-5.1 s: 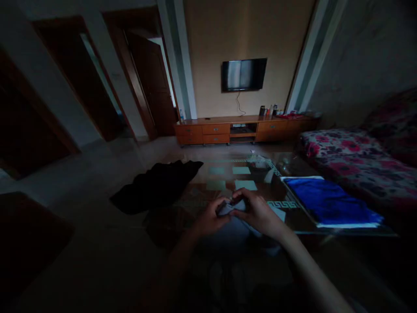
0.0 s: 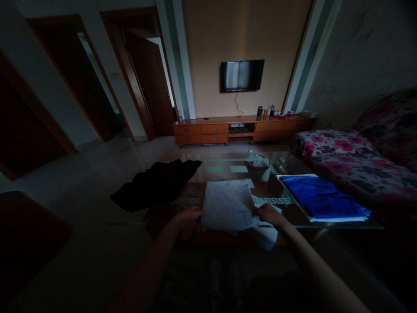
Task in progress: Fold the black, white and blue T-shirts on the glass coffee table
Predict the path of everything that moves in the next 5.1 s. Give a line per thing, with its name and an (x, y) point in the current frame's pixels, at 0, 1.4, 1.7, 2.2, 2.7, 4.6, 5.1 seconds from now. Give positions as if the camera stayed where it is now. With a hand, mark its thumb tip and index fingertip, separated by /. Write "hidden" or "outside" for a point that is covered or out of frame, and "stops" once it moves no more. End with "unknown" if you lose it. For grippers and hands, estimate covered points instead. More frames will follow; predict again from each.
left hand: (210, 213)/(208, 217) (219, 210)/(219, 207) (218, 211)/(219, 198) (226, 207)/(229, 196) (224, 206)/(218, 193) (209, 186)/(206, 180) (202, 203)/(205, 201)
right hand: (254, 207)/(259, 219) (242, 206)/(248, 198) (237, 210)/(241, 197) (228, 205)/(227, 194) (242, 201)/(247, 192) (243, 183)/(245, 187) (260, 208)/(256, 205)

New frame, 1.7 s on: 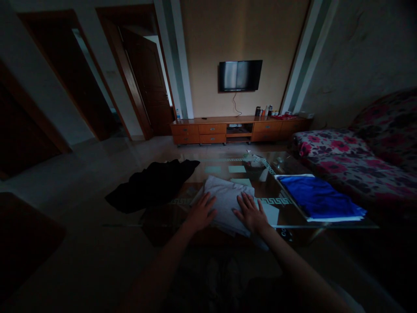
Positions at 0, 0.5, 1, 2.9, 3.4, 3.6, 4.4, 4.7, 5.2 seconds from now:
left hand: (216, 211)/(217, 199) (224, 208)/(227, 196) (222, 206)/(216, 193) (206, 186)/(204, 180) (200, 204)/(203, 202) (195, 210)/(200, 210) (205, 198)/(207, 192) (213, 209)/(214, 197) (222, 240)/(237, 221)
right hand: (235, 211)/(239, 197) (226, 205)/(225, 195) (240, 202)/(245, 192) (241, 183)/(244, 187) (258, 209)/(255, 206) (261, 212)/(256, 214) unknown

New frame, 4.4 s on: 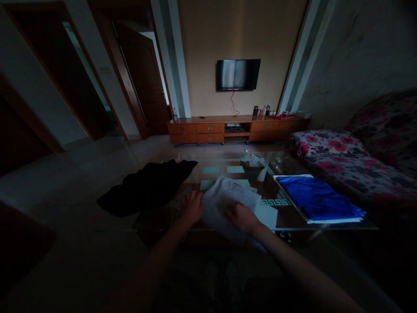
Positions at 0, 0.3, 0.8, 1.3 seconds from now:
left hand: (203, 201)/(204, 194) (211, 213)/(212, 200) (220, 245)/(236, 225) (217, 245)/(228, 220)

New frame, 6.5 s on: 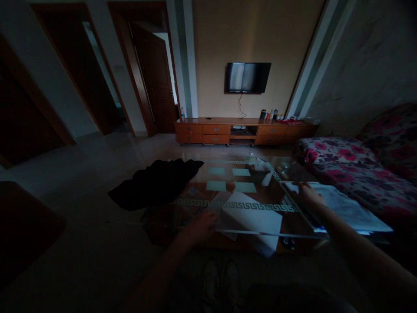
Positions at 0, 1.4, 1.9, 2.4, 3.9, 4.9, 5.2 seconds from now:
black T-shirt with grey print: (158, 183) (177, 197) (214, 195) (248, 194) (237, 201) (230, 221) (233, 221)
right hand: (296, 191)/(294, 184) (240, 223)/(237, 208) unknown

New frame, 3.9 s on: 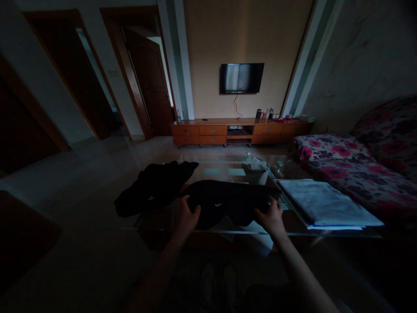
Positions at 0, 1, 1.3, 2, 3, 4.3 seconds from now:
black T-shirt with grey print: (229, 202) (222, 221) (224, 222) (225, 227) outside (214, 252)
left hand: (197, 205)/(192, 196) (219, 223)/(215, 203) (220, 217)/(222, 208) (217, 216)/(219, 214) (190, 288)/(231, 303) (94, 178)/(119, 162)

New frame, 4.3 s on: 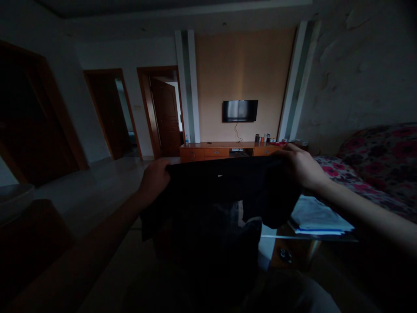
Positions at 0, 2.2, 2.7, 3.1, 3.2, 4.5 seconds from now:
black T-shirt with grey print: (220, 217) (222, 209) (221, 211) (224, 197) (226, 203) (226, 217)
left hand: (166, 173)/(174, 167) (157, 176)/(158, 175) (160, 178)/(161, 180) (197, 158)/(193, 155) (204, 170)/(199, 163) (204, 209)/(204, 205)
right hand: (285, 164)/(270, 157) (301, 168)/(303, 172) unknown

